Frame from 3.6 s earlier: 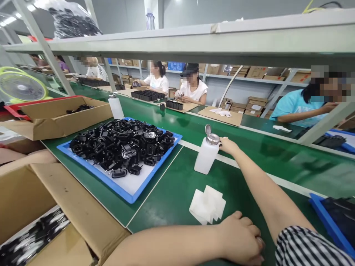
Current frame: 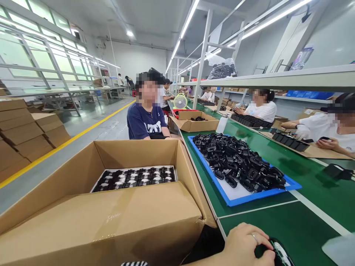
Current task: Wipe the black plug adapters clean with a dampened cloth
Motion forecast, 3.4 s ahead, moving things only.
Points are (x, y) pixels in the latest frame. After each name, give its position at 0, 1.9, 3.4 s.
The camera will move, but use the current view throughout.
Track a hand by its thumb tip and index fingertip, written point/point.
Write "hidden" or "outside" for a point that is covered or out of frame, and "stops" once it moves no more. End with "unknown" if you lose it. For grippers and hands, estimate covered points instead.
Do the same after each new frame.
black plug adapter: (277, 253) (269, 238) (267, 240)
white wiping cloth: hidden outside (299, 262)
left hand: (272, 253)/(276, 250) (280, 258)/(273, 235) (282, 263)/(278, 244)

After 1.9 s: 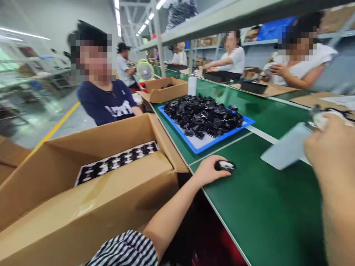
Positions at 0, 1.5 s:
white wiping cloth: (329, 119) (242, 172)
right hand: (310, 126)/(312, 119) (258, 182)/(238, 168)

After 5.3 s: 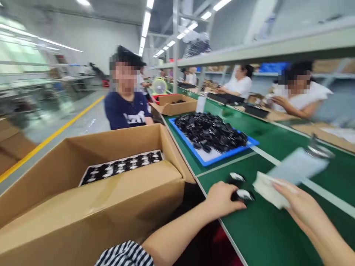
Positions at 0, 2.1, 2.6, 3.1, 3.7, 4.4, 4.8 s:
black plug adapter: (243, 196) (248, 200) (246, 197) (239, 194) (244, 193) (241, 187) (239, 187)
white wiping cloth: hidden hidden hidden (248, 192) (275, 206) stops
left hand: (248, 206)/(239, 192) (248, 203)/(250, 187) (246, 204)/(241, 188) (241, 196)/(238, 189) (243, 201)/(242, 181) (235, 195)/(233, 166) (197, 142)/(200, 140)

